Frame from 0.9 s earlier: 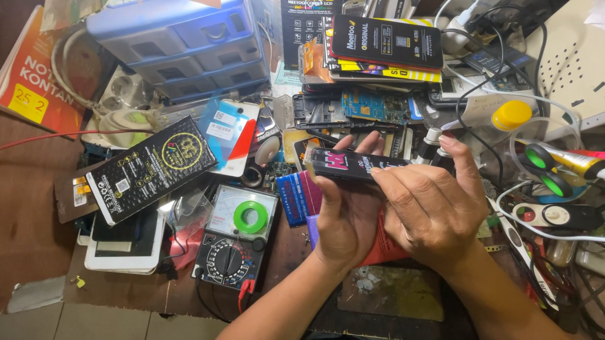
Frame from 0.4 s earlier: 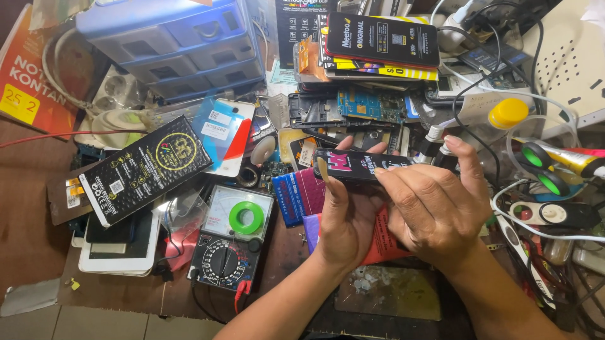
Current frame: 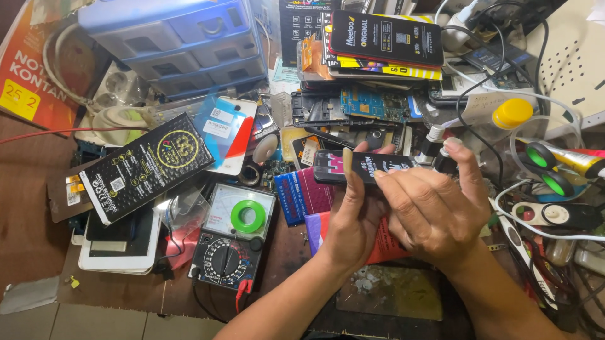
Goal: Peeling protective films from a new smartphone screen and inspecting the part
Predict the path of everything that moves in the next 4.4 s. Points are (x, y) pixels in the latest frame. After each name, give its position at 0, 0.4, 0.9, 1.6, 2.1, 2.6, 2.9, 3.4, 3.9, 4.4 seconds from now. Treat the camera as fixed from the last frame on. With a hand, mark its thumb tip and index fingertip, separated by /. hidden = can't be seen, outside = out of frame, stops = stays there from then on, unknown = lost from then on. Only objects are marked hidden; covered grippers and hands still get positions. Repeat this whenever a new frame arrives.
black smartphone with HX screen film and white clamps: (383, 170) (367, 176) (340, 165) (400, 212) (398, 218) (399, 215) (404, 194) (384, 183) (384, 180) (385, 178)
left hand: (355, 175)/(362, 144) (342, 163)/(367, 144) (322, 153)/(334, 128) (421, 204)/(419, 148) (401, 210)/(410, 193) (403, 203)/(407, 182) (408, 193)/(408, 173) (375, 181)/(386, 160) (375, 181)/(393, 156) (384, 173)/(386, 155)
right hand: (396, 194)/(377, 173) (376, 207)/(361, 196) (429, 235)/(423, 196) (433, 188)/(422, 153) (420, 222)/(418, 183) (411, 220)/(416, 198) (410, 192)/(418, 173) (436, 198)/(409, 165) (431, 192)/(407, 164) (420, 180)/(405, 153)

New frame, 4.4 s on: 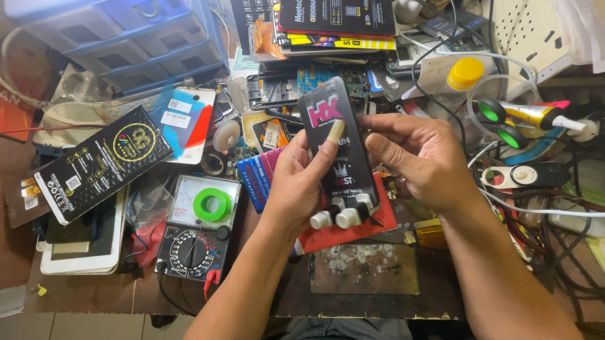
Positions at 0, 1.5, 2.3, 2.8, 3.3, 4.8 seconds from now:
black smartphone with HX screen film and white clamps: (338, 146) (353, 163) (354, 162) (353, 163) stops
left hand: (335, 140)/(340, 124) (351, 159)/(353, 143) (351, 157)/(355, 139) (351, 153)/(359, 137) (350, 152)/(358, 140) (341, 150)/(339, 143)
right hand: (369, 143)/(357, 120) (366, 161)/(358, 129) (366, 161)/(358, 127) (363, 159)/(355, 126) (362, 158)/(355, 128) (358, 154)/(345, 133)

